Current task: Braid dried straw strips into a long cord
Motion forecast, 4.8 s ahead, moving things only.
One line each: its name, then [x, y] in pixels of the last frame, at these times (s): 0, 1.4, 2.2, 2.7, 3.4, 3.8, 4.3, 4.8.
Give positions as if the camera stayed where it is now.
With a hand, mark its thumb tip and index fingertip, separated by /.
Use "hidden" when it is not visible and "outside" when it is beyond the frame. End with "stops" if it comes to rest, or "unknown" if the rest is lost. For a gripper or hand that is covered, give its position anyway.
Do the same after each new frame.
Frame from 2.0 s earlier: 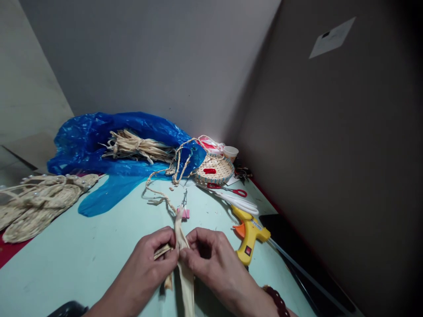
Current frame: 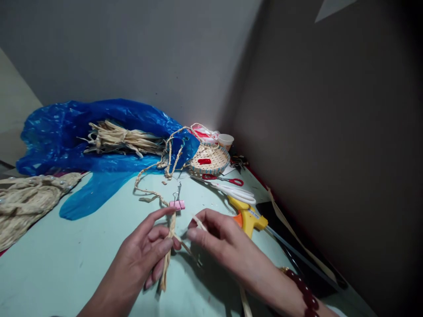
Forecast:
braided straw cord: [172, 225] [177, 227] [180, 227] [179, 228] [181, 226] [179, 227] [178, 226] [177, 224]
thin dried straw strip: [243, 298] [193, 238] [202, 228] [201, 229] [194, 228] [198, 231] [185, 251] [191, 301]
left hand: [178, 231]/[175, 211] [182, 235]/[180, 239] [184, 249]/[183, 241] [190, 244]/[185, 244] [189, 241]/[188, 244] [192, 246]/[183, 247] [192, 245]/[180, 247] [189, 240]/[181, 244]
right hand: [189, 228]/[194, 237] [179, 257]/[187, 263] [195, 245]/[191, 245] [186, 238]/[189, 251] [186, 245]/[192, 245] [188, 247]/[192, 250] [190, 260]/[187, 288] [185, 259]/[183, 266]

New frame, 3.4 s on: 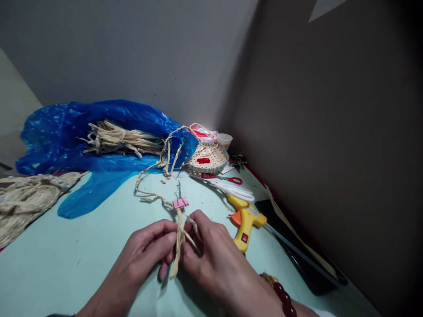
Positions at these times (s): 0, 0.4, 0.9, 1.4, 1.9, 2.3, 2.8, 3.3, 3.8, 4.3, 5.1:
thin dried straw strip: [193, 225] [197, 227] [183, 246] [189, 296] [204, 313] [210, 309] [180, 240] [152, 286] [182, 299] [168, 293] [165, 289]
left hand: [187, 236]/[187, 240] [191, 242]/[182, 243] [190, 241]/[179, 243] [187, 236]/[180, 241] [185, 233]/[179, 236] [183, 234]/[180, 234] [189, 234]/[180, 238] [188, 240]/[184, 236] [185, 241]/[181, 242] [182, 242]/[176, 242] [178, 237]/[179, 236]
right hand: [184, 241]/[190, 241] [187, 243]/[190, 245] [188, 253]/[185, 282] [183, 255]/[181, 262] [187, 245]/[187, 245] [191, 243]/[191, 239] [186, 244]/[189, 242] [179, 246]/[180, 244] [187, 254]/[186, 255] [177, 257]/[181, 264] [177, 242]/[181, 246]

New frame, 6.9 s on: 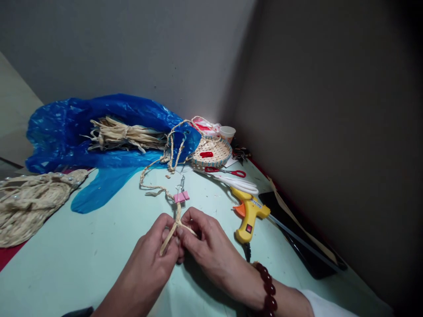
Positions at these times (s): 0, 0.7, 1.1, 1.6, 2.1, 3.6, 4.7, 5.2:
thin dried straw strip: [163, 281] [166, 274] [167, 272] [167, 271] hidden [167, 275] hidden [173, 285]
left hand: [187, 239]/[180, 239] [182, 224]/[178, 232] [189, 231]/[182, 232] [187, 231]/[180, 229] [189, 237]/[180, 239] [184, 233]/[177, 236] [186, 257]/[190, 254] [188, 226]/[186, 233]
right hand: [181, 227]/[182, 237] [183, 225]/[182, 238] [184, 225]/[182, 237] [180, 223]/[181, 235] [179, 228]/[181, 235] [179, 230]/[178, 243] [180, 232]/[184, 242] [186, 229]/[193, 234]

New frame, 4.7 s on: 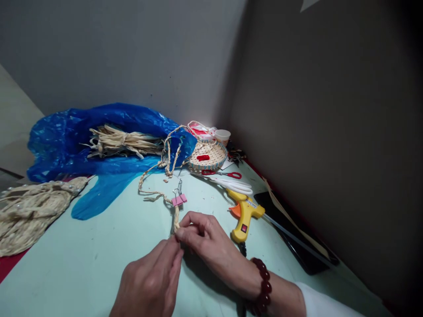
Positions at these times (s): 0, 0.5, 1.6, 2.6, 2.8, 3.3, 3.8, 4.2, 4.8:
braided straw cord: [176, 217] [182, 216] [178, 218] [181, 215] [179, 214] [167, 193] [167, 174] [174, 177] [176, 180]
pink binder clip: [179, 200] [179, 200] [179, 200] [179, 200] [179, 200] [179, 200] [184, 176] [183, 184] [186, 187]
thin dried straw strip: hidden [170, 284] [167, 280] [171, 285] [171, 281] [135, 268] [137, 229] stops
left hand: [184, 258]/[188, 255] [184, 227]/[183, 234] [190, 234]/[182, 244] [185, 230]/[180, 242] [185, 232]/[178, 243] [166, 200]/[162, 214] [166, 181]/[164, 193] [173, 183]/[170, 194] [172, 187]/[169, 198]
right hand: [177, 234]/[180, 243] [182, 230]/[189, 235] [188, 234]/[189, 242] [180, 255]/[175, 257] [180, 253]/[175, 255] [197, 177]/[193, 177] [187, 170]/[184, 174] [188, 181]/[189, 181] [186, 189]/[189, 183]

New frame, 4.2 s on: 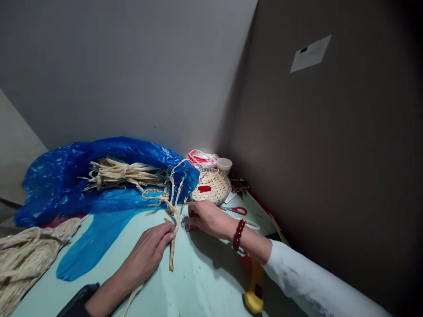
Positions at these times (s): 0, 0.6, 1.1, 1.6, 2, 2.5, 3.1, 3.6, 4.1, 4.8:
braided straw cord: [176, 220] [179, 223] [184, 227] [182, 225] [180, 221] [175, 217] [174, 219] [173, 222] [164, 214] [170, 218]
pink binder clip: [186, 224] [189, 229] [189, 231] [187, 232] [183, 231] [181, 232] [178, 233] [176, 238] [168, 228] [172, 233]
thin dried straw strip: [134, 295] [133, 295] [130, 303] [130, 303] [130, 302] [126, 307] [125, 302] [123, 297] [121, 293] [139, 275]
left hand: [176, 229]/[172, 243] [175, 233]/[171, 247] [178, 238]/[175, 253] [179, 236]/[177, 250] [179, 237]/[182, 248] [175, 235]/[177, 248] [172, 237]/[173, 250] [168, 243]/[172, 252] [163, 232]/[161, 243] [168, 237]/[167, 250]
right hand: [191, 222]/[192, 223] [190, 235]/[193, 226] [190, 232]/[189, 226] [189, 233]/[188, 227] [184, 233]/[185, 226] [188, 230]/[187, 226] [195, 214]/[191, 218] [201, 226]/[186, 229] [200, 217]/[200, 221] [192, 231]/[191, 235]

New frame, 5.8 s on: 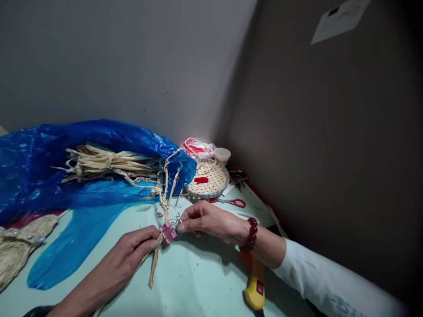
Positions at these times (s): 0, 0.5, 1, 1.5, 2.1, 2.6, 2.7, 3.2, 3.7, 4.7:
braided straw cord: [166, 214] [166, 214] [162, 215] [166, 224] [164, 222] [167, 234] [166, 235] [159, 249] stops
pink binder clip: [169, 232] [168, 232] [170, 227] [175, 240] [173, 234] [180, 243] [180, 242] [176, 247] stops
thin dried straw strip: hidden hidden [137, 293] outside [150, 300] outside outside outside outside outside
left hand: [163, 237]/[160, 250] [162, 238]/[162, 250] [164, 235]/[157, 251] [166, 247]/[158, 265] [173, 243]/[159, 260] [180, 253]/[167, 270] [182, 258]/[168, 276] [182, 266]/[170, 285] [183, 272]/[174, 283] [171, 280]/[170, 299]
right hand: [176, 230]/[183, 232] [185, 215]/[188, 218] [184, 210]/[179, 215] [187, 221]/[183, 224] [182, 215]/[180, 219] [187, 217]/[186, 220] [188, 220]/[187, 223] [192, 260]/[191, 266] [180, 279]/[186, 294] [181, 275]/[181, 289]

